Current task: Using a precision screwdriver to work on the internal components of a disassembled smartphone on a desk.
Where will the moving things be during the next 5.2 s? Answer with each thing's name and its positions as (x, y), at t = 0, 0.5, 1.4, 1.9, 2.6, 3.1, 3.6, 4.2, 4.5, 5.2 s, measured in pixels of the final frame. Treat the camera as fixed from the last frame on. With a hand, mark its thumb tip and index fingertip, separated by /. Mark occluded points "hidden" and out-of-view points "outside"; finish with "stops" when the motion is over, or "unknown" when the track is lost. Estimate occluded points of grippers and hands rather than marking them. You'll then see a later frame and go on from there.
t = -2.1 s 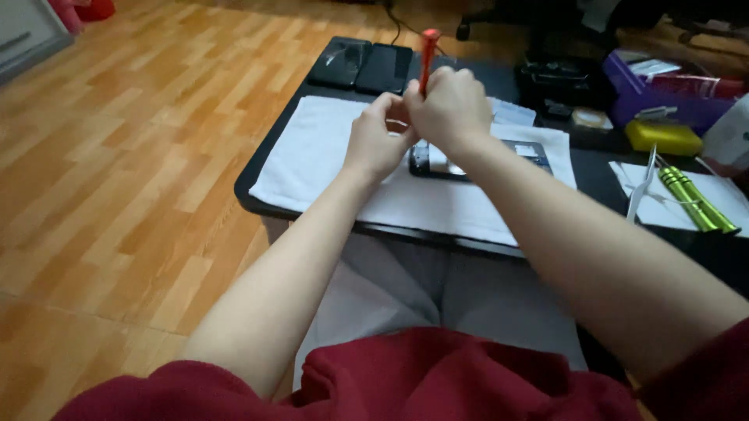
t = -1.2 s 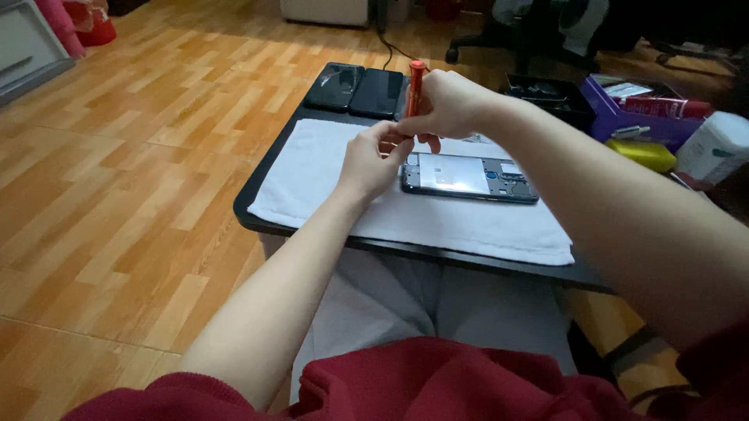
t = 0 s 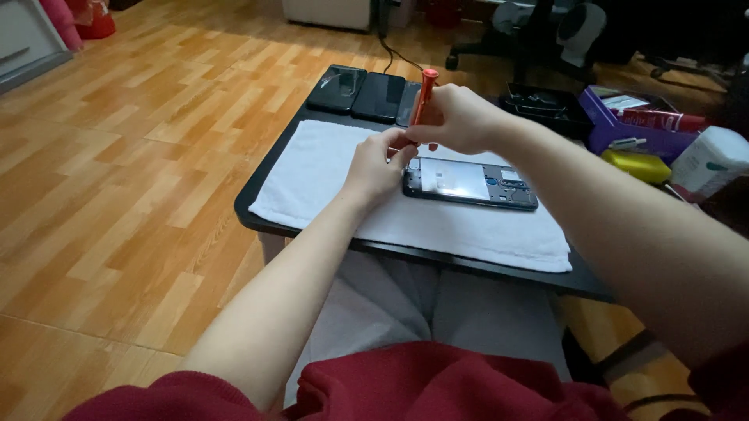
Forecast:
left hand: (415, 146)/(421, 139) (388, 146)/(402, 126) (383, 153)/(406, 135) (381, 161)/(404, 135) (375, 167)/(403, 135) (375, 167)/(402, 135) (382, 162)/(406, 135) (385, 158)/(408, 136) (385, 157)/(407, 138) (416, 143)/(420, 137)
right hand: (405, 134)/(412, 129) (405, 115)/(420, 139) (413, 123)/(406, 132) (403, 120)/(431, 126) (422, 126)/(414, 119) (406, 122)/(422, 128) (411, 118)/(425, 142) (407, 127)/(412, 134) (398, 118)/(409, 140) (405, 136)/(403, 126)

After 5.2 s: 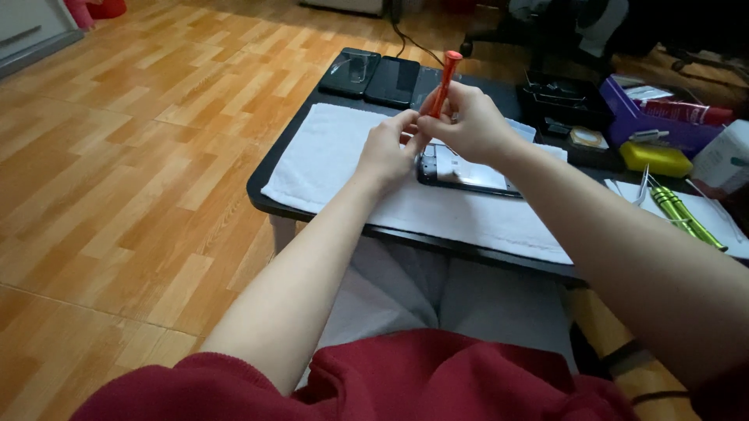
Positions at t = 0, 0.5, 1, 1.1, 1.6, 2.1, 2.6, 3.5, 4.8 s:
red precision screwdriver: (440, 98) (445, 99) (532, 108) (575, 122) (587, 154) (596, 155) (593, 155) (593, 154) (485, 100)
left hand: (433, 129)/(437, 123) (401, 120)/(424, 116) (423, 137)/(434, 131) (433, 132)/(445, 122) (476, 137)/(489, 131) (488, 137)/(488, 137) (483, 135)/(494, 135) (504, 132)/(489, 127) (428, 130)/(429, 136)
right hand: (422, 121)/(420, 111) (419, 110)/(435, 125) (507, 100)/(511, 115) (559, 107)/(564, 120) (571, 137)/(574, 149) (577, 139)/(577, 153) (576, 140)/(580, 154) (575, 139)/(578, 155) (465, 94)/(465, 108)

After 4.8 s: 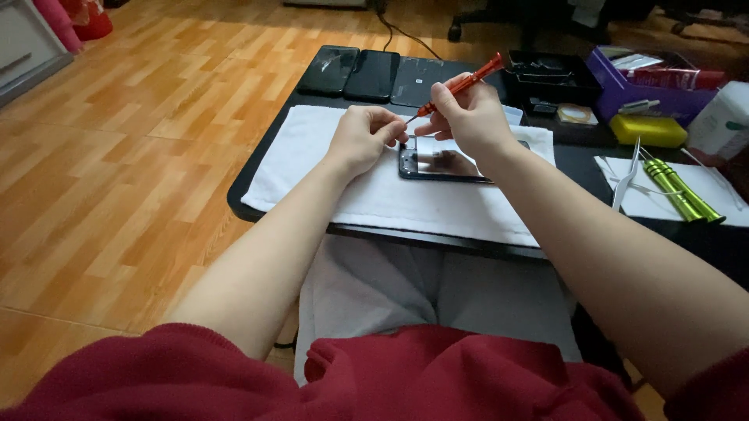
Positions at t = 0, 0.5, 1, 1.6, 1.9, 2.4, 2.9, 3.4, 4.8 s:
red precision screwdriver: (455, 88) (451, 85) (445, 77) (448, 75) (450, 79) (444, 89) (435, 76) (425, 80) (416, 79)
left hand: (404, 124)/(406, 130) (403, 125)/(406, 133) (403, 125)/(406, 133) (398, 114)/(403, 121) (393, 109)/(400, 116) (386, 102)/(392, 110) (395, 106)/(405, 125) (385, 84)/(413, 134) (375, 105)/(388, 116)
right hand: (434, 84)/(436, 98) (425, 93)/(425, 97) (424, 92)/(419, 96) (422, 75)/(423, 90) (428, 78)/(425, 87) (421, 93)/(420, 91) (413, 93)/(414, 88) (409, 99)/(412, 95) (395, 84)/(417, 106)

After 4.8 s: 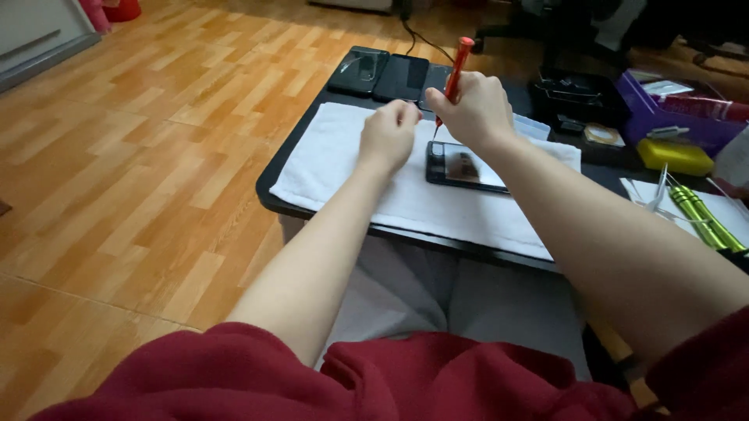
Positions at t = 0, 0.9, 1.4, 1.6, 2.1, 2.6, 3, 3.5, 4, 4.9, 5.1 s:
red precision screwdriver: (452, 87) (454, 84) (455, 84) (450, 83) (459, 87) (460, 85) (456, 85) (462, 90) (467, 94) (458, 86) (459, 85)
left hand: (409, 108)/(419, 121) (410, 140)/(434, 136) (416, 138)/(432, 136) stops
right hand: (430, 90)/(451, 113) (439, 97)/(441, 97) (435, 96)/(444, 100) (435, 95)/(432, 93) (438, 90)/(453, 97) (443, 91)/(465, 99) (451, 88)/(441, 85) (444, 89)/(457, 109) (447, 104)/(449, 101) (438, 84)/(454, 101) (440, 91)/(449, 98)

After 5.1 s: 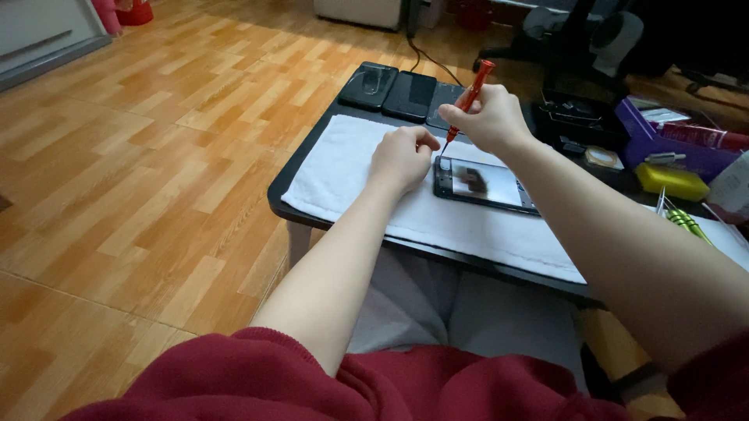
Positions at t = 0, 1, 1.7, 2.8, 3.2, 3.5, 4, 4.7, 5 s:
right hand: (447, 109)/(456, 116) (444, 106)/(460, 126) (442, 106)/(460, 119) (444, 109)/(459, 118) (450, 107)/(463, 125) (456, 109)/(449, 105) (441, 108)/(456, 116) (448, 125)/(448, 120) (448, 119)/(455, 127)

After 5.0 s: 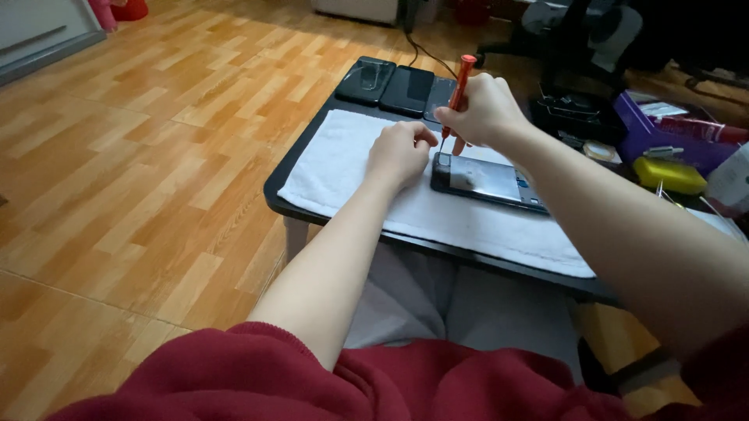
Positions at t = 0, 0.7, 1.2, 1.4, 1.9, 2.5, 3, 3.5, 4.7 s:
red precision screwdriver: (456, 99) (575, 140) (585, 148) stops
left hand: (419, 143)/(434, 144) (448, 133)/(468, 132) (503, 146)/(503, 140) (500, 147)/(496, 144) (499, 146)/(506, 143) (502, 140)/(511, 146) (499, 141)/(508, 143) (497, 145)/(504, 141) (511, 150)/(508, 142)
right hand: (445, 112)/(452, 121) (561, 130)/(552, 146) (572, 138)/(558, 157) stops

